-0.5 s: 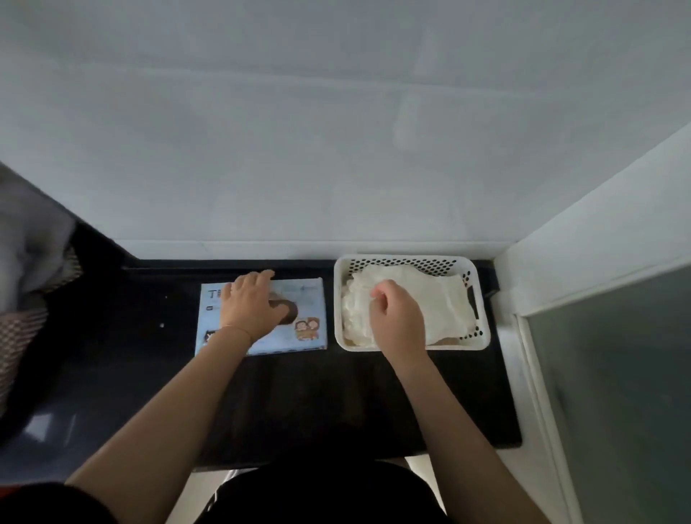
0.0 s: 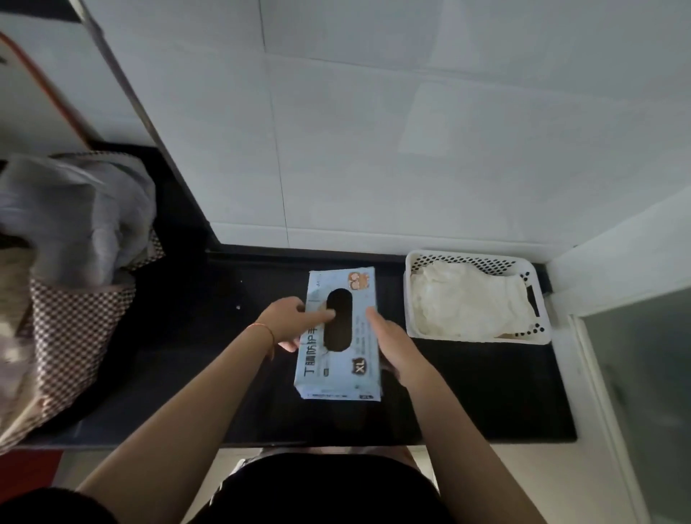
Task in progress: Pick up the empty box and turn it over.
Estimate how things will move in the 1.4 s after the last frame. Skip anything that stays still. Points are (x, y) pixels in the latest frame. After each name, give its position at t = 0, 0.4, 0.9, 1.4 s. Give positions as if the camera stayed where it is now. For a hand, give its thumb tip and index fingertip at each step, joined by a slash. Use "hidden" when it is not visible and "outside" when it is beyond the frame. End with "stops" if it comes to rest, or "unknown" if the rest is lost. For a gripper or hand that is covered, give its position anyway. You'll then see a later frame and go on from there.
light blue glove box: (339, 333) (355, 331) (372, 284) (336, 295)
left hand: (331, 311)/(313, 320) (321, 297)/(323, 316) (313, 309)/(313, 268) (290, 319)/(287, 316)
right hand: (366, 309)/(356, 332) (381, 305)/(367, 326) (384, 328)/(392, 296) (338, 323)/(336, 322)

